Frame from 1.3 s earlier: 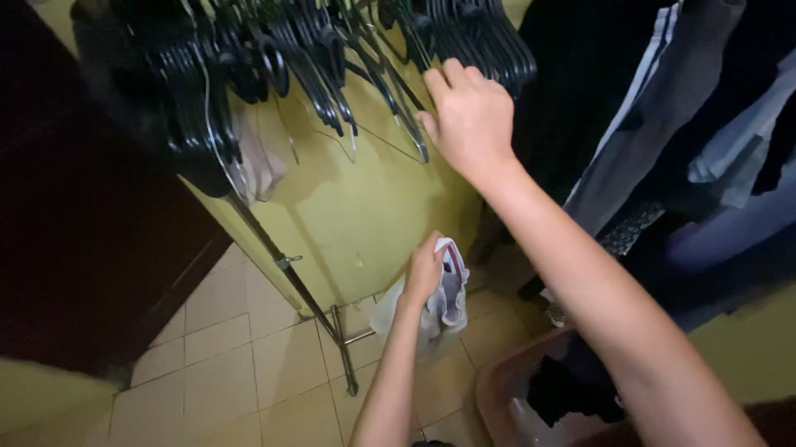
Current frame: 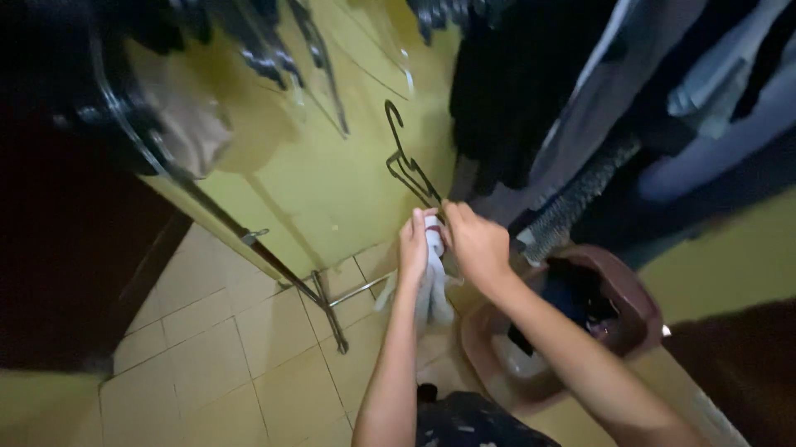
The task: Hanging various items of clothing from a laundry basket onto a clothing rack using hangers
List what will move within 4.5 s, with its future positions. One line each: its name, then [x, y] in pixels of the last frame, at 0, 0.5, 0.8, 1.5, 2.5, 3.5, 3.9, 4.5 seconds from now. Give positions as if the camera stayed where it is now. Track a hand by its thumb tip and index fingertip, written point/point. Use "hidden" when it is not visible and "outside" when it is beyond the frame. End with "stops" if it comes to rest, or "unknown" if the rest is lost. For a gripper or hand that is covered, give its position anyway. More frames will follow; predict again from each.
white printed T-shirt: [429, 283] [487, 342] [545, 351] [640, 322] [653, 359] [698, 367] [708, 383] [711, 362]
black plastic hanger: [413, 174] [534, 286] [620, 301] [760, 317] [741, 335] outside outside outside
left hand: [417, 211]/[437, 211] [538, 294]/[539, 292] [602, 309]/[598, 314] [705, 288]/[748, 251] [617, 236]/[621, 223] [596, 259]/[607, 266] [586, 311]/[600, 304] [581, 216]/[571, 204]
right hand: [445, 229]/[447, 208] [579, 258]/[640, 215] [664, 277]/[674, 269] outside [792, 368]/outside outside outside outside

